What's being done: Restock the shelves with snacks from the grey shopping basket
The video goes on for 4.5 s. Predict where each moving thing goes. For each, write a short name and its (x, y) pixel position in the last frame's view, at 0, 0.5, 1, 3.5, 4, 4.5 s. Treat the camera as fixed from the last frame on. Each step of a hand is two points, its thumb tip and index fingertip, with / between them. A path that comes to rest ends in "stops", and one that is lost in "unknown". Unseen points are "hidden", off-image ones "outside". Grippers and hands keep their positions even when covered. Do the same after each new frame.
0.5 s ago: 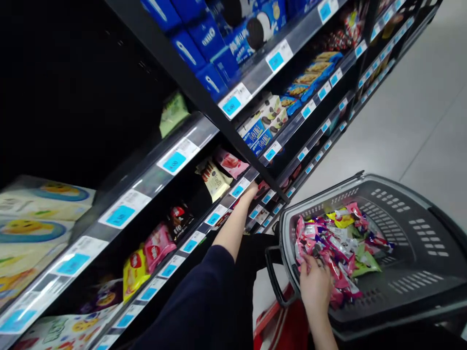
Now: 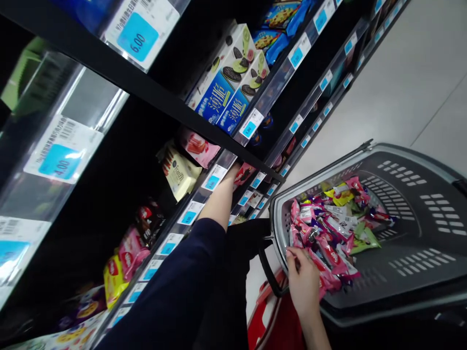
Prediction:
right hand: (291, 253)/(285, 250) (292, 257)/(286, 253) (286, 278)/(284, 265) unknown

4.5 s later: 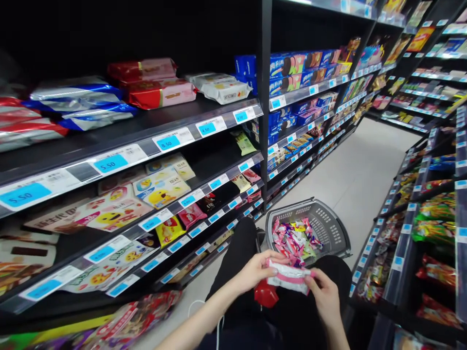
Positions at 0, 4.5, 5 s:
pink and white snack packet: (289, 277) (290, 259) (290, 259)

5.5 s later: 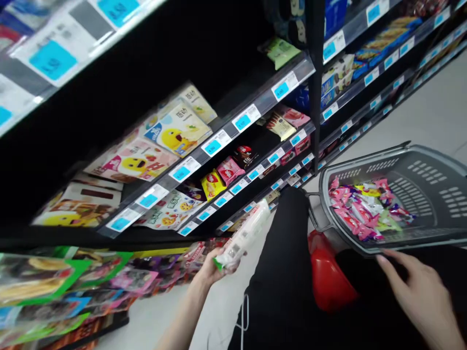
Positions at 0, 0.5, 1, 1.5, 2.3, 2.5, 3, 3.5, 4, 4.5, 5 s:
long white and green biscuit pack: (243, 236) (342, 210) (354, 211) (354, 233) (353, 236) (354, 236) (350, 236) (349, 240) (306, 242) (289, 232) (289, 228)
left hand: (226, 248)/(239, 246) (299, 194)/(327, 205) (317, 200)/(327, 196) (331, 224)/(350, 232) (357, 261)/(351, 214) (355, 262)/(348, 211) (353, 267)/(361, 235) (357, 228)/(350, 210) (303, 230)/(297, 237) (261, 226)/(263, 226) (262, 215)/(262, 217)
right hand: (378, 260)/(379, 251) (403, 215)/(399, 203) (399, 214)/(399, 212) (396, 216)/(390, 212) (386, 217)/(378, 210) (392, 218)/(380, 215) (378, 212)/(369, 222) (366, 215)/(357, 223) (316, 229)/(318, 241) (321, 226)/(314, 223) (322, 224)/(320, 227)

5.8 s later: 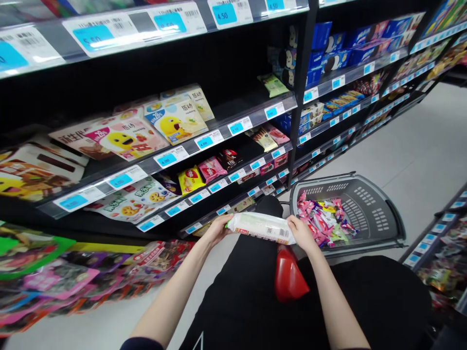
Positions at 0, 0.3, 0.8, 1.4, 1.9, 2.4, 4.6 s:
long white and green biscuit pack: (260, 227) (259, 232) (253, 234) (259, 229) (256, 227) (262, 233) (343, 206)
left hand: (236, 215)/(236, 218) (230, 223)/(232, 225) (221, 222)/(223, 226) (225, 218)/(228, 223) (231, 227)/(226, 225) (235, 227)/(229, 209) unknown
right hand: (290, 223)/(286, 226) (291, 226)/(291, 226) (287, 235)/(288, 230) (292, 227)/(292, 227) (290, 229)/(288, 222) (283, 245)/(287, 228) (357, 212)/(357, 215)

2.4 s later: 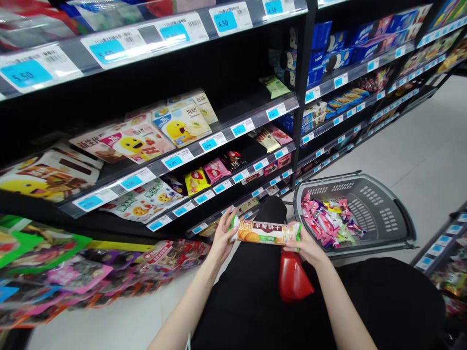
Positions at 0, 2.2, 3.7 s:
long white and green biscuit pack: (266, 232) (351, 220) (351, 220)
right hand: (286, 244)/(290, 228) (363, 212)/(362, 214) (332, 207)/(347, 205)

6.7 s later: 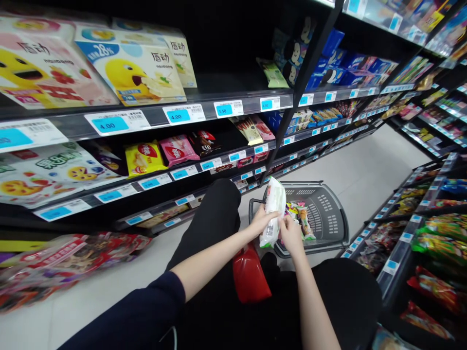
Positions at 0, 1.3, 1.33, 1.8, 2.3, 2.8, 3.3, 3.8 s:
long white and green biscuit pack: (273, 213) (269, 208) (269, 208) (264, 201) (265, 201) (276, 204) (275, 202) (289, 207)
left hand: (278, 213)/(271, 206) (276, 204)/(272, 205) (276, 204)/(274, 206) (268, 197)/(262, 197) (266, 194)/(272, 199) (268, 198)/(274, 190) (258, 188)/(262, 182) (263, 188)/(262, 189)
right hand: (280, 219)/(279, 225) (271, 229)/(271, 233) (272, 229)/(272, 233) (274, 221)/(276, 225) (275, 221)/(279, 225) (290, 228)/(292, 216) (287, 224)/(292, 210) (310, 222)/(310, 210)

